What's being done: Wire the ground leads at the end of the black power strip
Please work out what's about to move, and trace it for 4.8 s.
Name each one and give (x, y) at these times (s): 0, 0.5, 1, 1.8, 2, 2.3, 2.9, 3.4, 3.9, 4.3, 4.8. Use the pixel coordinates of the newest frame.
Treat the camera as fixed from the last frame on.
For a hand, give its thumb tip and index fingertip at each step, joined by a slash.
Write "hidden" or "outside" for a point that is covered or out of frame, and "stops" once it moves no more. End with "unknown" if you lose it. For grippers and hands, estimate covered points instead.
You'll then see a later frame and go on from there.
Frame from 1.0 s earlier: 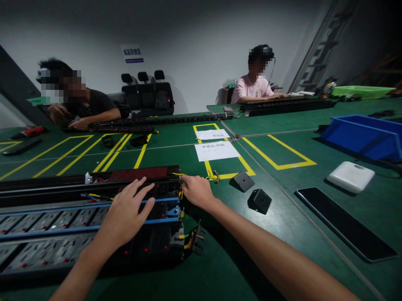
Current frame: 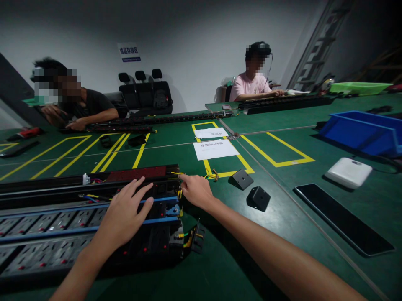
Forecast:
right hand: (184, 182)/(179, 180) (184, 183)/(179, 178) (184, 184)/(184, 187) (178, 213)/(192, 213) (178, 211)/(191, 211) (176, 208)/(191, 210) (178, 215)/(185, 210) (178, 214)/(182, 210) (176, 207)/(183, 206) (175, 208)/(184, 209) (177, 206)/(186, 210)

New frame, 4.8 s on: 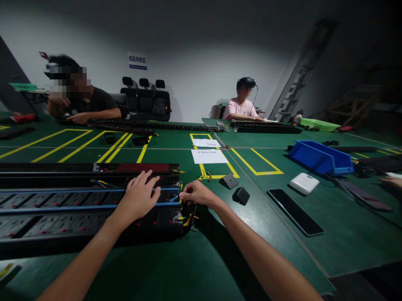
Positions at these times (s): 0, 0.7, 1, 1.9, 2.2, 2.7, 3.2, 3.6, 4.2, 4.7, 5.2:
short yellow-green ground wire: (203, 177) (203, 177) (203, 177) (203, 177) (203, 177) (203, 177) (203, 177) (200, 179) (202, 176) (190, 180) (197, 181)
right hand: (178, 196)/(184, 200) (181, 197)/(186, 204) (183, 197)/(187, 202) (179, 197)/(186, 198) (178, 197)/(187, 198) (183, 189)/(188, 193) (211, 175)/(209, 172) (199, 182)/(201, 183) (204, 174)/(206, 178) (200, 176)/(202, 183) (197, 180)/(199, 186)

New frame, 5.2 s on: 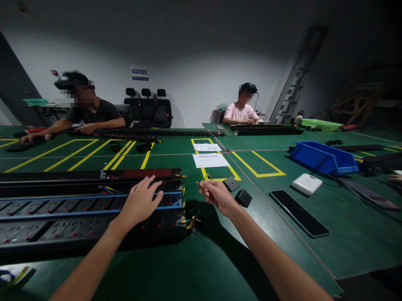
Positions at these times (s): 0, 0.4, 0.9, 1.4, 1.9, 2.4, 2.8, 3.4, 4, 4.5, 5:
short yellow-green ground wire: (199, 185) (198, 185) (196, 186) (192, 198) (187, 192) (192, 192) (189, 206) (188, 200) (185, 200) (182, 204) (182, 204)
left hand: (161, 192)/(161, 182) (161, 192)/(161, 182) (161, 192)/(162, 182) (162, 192)/(162, 182) (161, 189)/(164, 182) (191, 189)/(191, 191) (187, 192)/(188, 196) (187, 195)/(188, 194) (184, 187)/(184, 189) (178, 196)/(184, 196) (179, 198)/(186, 198)
right hand: (199, 183)/(201, 189) (201, 183)/(203, 184) (197, 187)/(200, 189) (195, 191)/(198, 193) (192, 191)/(195, 194) (191, 190)/(194, 191) (189, 193)/(191, 194) (188, 196)/(191, 195) (195, 187)/(196, 188) (195, 190)/(196, 191) (194, 192)/(195, 193)

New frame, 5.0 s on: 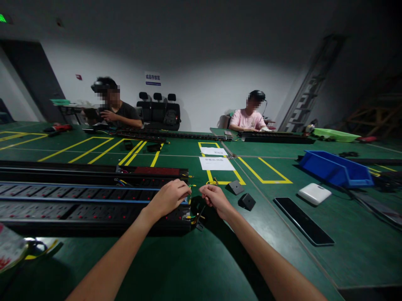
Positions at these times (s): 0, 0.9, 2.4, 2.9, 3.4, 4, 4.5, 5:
short yellow-green ground wire: (190, 198) (190, 194) (190, 194) (190, 193) (191, 193) (193, 189) stops
right hand: (200, 190)/(200, 192) (197, 191)/(199, 193) (197, 192)/(198, 194) (192, 197)/(189, 200) (195, 197)/(190, 190) (198, 188)/(198, 191) (191, 193)/(192, 194) (206, 182)/(204, 185)

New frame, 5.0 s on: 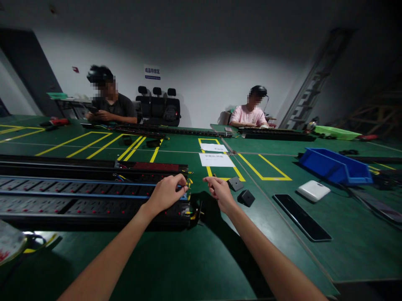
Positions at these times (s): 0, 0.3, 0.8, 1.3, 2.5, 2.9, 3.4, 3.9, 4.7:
right hand: (206, 178)/(203, 181) (204, 183)/(201, 186) (203, 183)/(200, 187) (202, 184)/(200, 188) (201, 215)/(193, 213) (201, 215)/(193, 211) (202, 212)/(194, 212) (201, 215)/(195, 212) (203, 188)/(198, 185)

